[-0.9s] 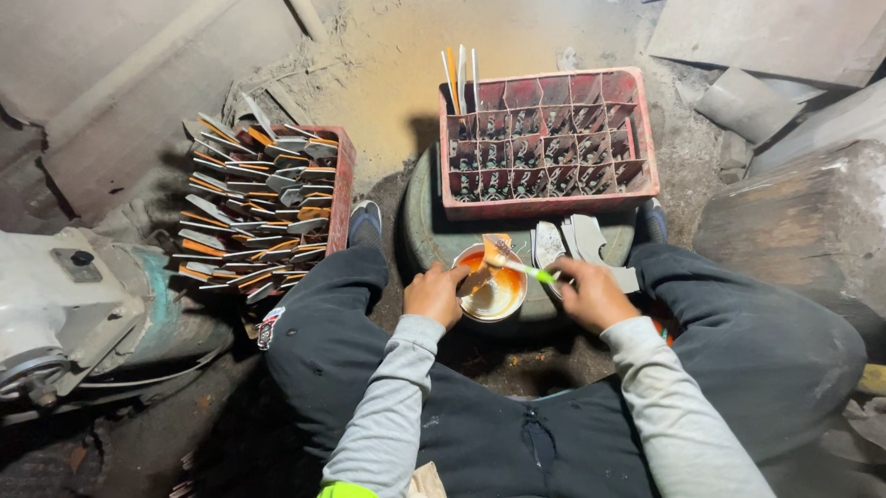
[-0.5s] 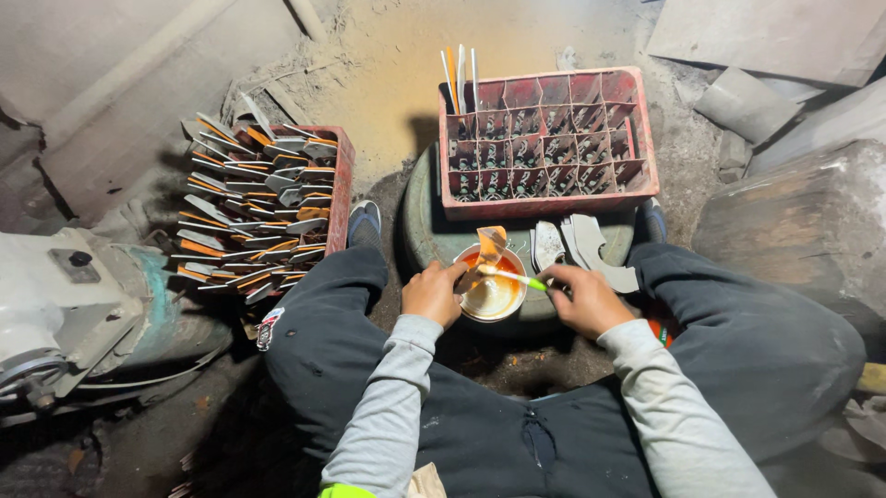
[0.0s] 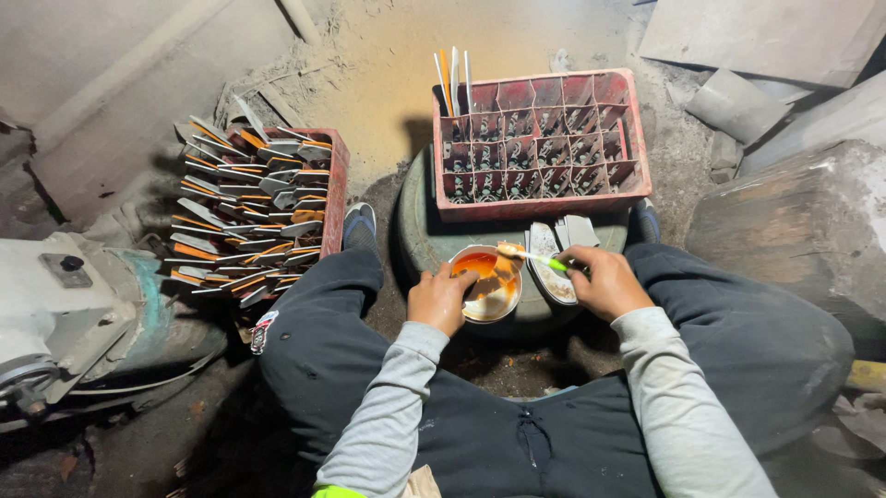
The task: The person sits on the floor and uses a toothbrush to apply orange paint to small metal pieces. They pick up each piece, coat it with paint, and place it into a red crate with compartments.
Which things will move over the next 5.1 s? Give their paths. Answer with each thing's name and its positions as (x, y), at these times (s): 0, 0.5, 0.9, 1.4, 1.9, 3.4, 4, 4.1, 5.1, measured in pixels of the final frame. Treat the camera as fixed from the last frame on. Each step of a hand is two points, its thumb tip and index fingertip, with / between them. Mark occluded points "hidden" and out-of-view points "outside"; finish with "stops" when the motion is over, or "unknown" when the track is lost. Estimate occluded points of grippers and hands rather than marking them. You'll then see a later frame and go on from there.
green and white toothbrush: (537, 259) (555, 245) (519, 284) (528, 270) (508, 279) (518, 256) (551, 233) (550, 231) (536, 247)
curved metal piece with orange paint: (496, 277) (500, 273) (490, 255) (494, 259) (472, 237) (489, 259) (483, 259) (479, 252) (488, 261)
left hand: (457, 303)/(475, 275) (457, 300)/(476, 274) (463, 301)/(470, 263) (464, 303)/(472, 267) (446, 283)/(453, 241) (474, 286)/(503, 267) (470, 291)/(501, 266) (464, 286)/(495, 260) (462, 279)/(498, 279)
right hand: (574, 272)/(562, 260) (585, 261)/(577, 246) (556, 294)/(544, 282) (564, 281)/(555, 267) (536, 294)/(533, 275) (554, 280)/(545, 265) (575, 257)/(570, 243) (573, 260)/(569, 247) (570, 268)/(560, 255)

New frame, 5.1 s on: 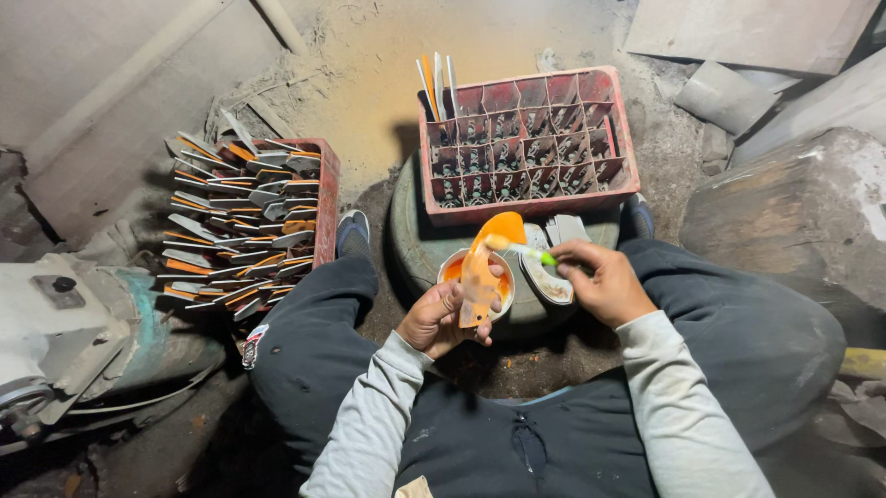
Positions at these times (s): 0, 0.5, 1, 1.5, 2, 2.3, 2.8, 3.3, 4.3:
green and white toothbrush: (527, 250) (538, 246) (535, 246) (534, 241) (507, 265) (512, 271) (520, 273) (514, 293) (513, 261)
curved metal piece with orange paint: (479, 266) (486, 272) (481, 268) (470, 262) (463, 252) (463, 252) (472, 273) (484, 318) (449, 268)
left hand: (453, 285)/(490, 284) (467, 299)/(500, 286) (465, 303)/(497, 278) (463, 301)/(489, 271) (481, 293)/(483, 254) (483, 294)/(484, 254) (447, 305)/(425, 232) (454, 335)/(468, 308) (433, 290)/(435, 269)
right hand: (562, 270)/(551, 258) (568, 263)/(559, 251) (559, 268)/(550, 256) (556, 267)/(550, 255) (488, 312)/(500, 279) (494, 310)/(496, 283) (525, 305)/(524, 271) (532, 331)/(518, 279) (551, 285)/(544, 270)

